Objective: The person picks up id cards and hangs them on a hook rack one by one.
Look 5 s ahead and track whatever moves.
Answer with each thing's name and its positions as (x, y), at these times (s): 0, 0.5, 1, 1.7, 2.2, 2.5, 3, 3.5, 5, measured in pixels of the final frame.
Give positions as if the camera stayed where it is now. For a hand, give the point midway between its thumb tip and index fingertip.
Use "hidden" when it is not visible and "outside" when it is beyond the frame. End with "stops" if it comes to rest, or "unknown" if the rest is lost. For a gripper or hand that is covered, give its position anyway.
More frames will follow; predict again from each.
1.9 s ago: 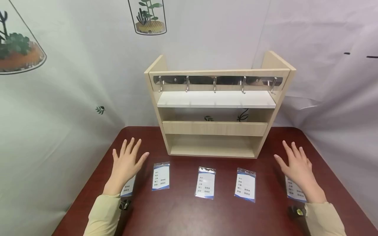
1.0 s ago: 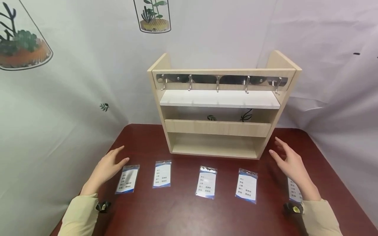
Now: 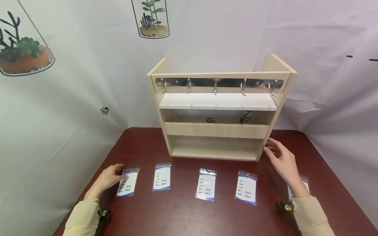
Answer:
white and blue ID card in clear sleeve: (128, 183) (128, 183) (128, 183) (127, 175) (129, 170) (140, 163) (162, 154) (187, 147) (257, 124)
left hand: (120, 173) (120, 175) (120, 175) (118, 165) (123, 159) (134, 153) (155, 144) (179, 136) (248, 109)

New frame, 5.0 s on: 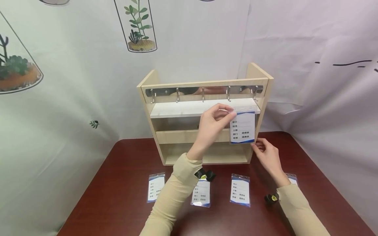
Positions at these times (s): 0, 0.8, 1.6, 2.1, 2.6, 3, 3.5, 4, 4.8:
white and blue ID card in clear sleeve: (242, 126) (258, 120) (264, 120) (265, 119) (261, 119) (256, 118) (255, 115) stops
left hand: (233, 112) (250, 104) (251, 102) (251, 103) (249, 103) (250, 103) (247, 108) (245, 112) (244, 111)

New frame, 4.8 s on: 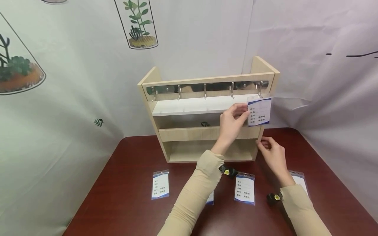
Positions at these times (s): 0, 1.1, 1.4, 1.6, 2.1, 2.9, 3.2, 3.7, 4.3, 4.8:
left hand: (248, 108) (227, 121) (216, 129) (208, 137) (190, 149) (149, 158) (144, 162) (144, 165) (148, 170) (151, 175)

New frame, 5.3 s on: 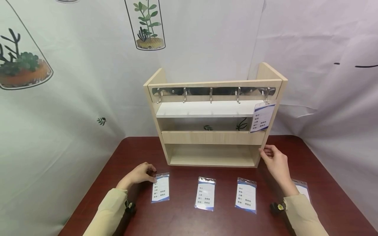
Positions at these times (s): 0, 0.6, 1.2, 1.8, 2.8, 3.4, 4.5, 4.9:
white and blue ID card in clear sleeve: (161, 188) (161, 188) (160, 188) (162, 185) (163, 177) (163, 175) (179, 166) (189, 167)
left hand: (152, 179) (152, 182) (151, 181) (151, 178) (152, 167) (152, 164) (168, 155) (178, 156)

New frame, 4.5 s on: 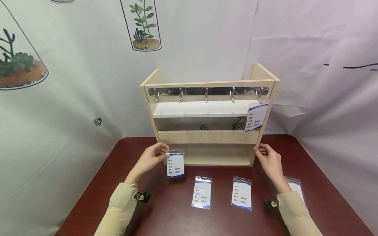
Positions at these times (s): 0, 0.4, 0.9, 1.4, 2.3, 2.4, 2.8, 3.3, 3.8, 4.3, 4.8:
white and blue ID card in clear sleeve: (175, 164) (184, 165) (198, 162) (211, 154) (224, 134) (227, 132) (235, 126) (238, 121) stops
left hand: (165, 155) (175, 155) (189, 152) (202, 143) (213, 118) (214, 116) (223, 109) (225, 103) stops

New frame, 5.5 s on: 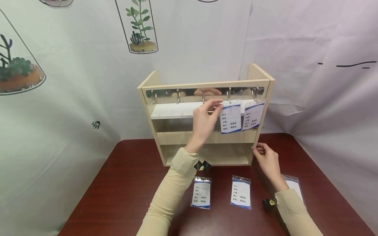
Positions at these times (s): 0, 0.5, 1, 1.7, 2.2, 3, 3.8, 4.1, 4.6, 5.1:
left hand: (221, 103) (221, 102) (220, 102) (214, 109) (205, 118) (204, 143) (200, 159) (200, 163) (199, 170) (199, 175)

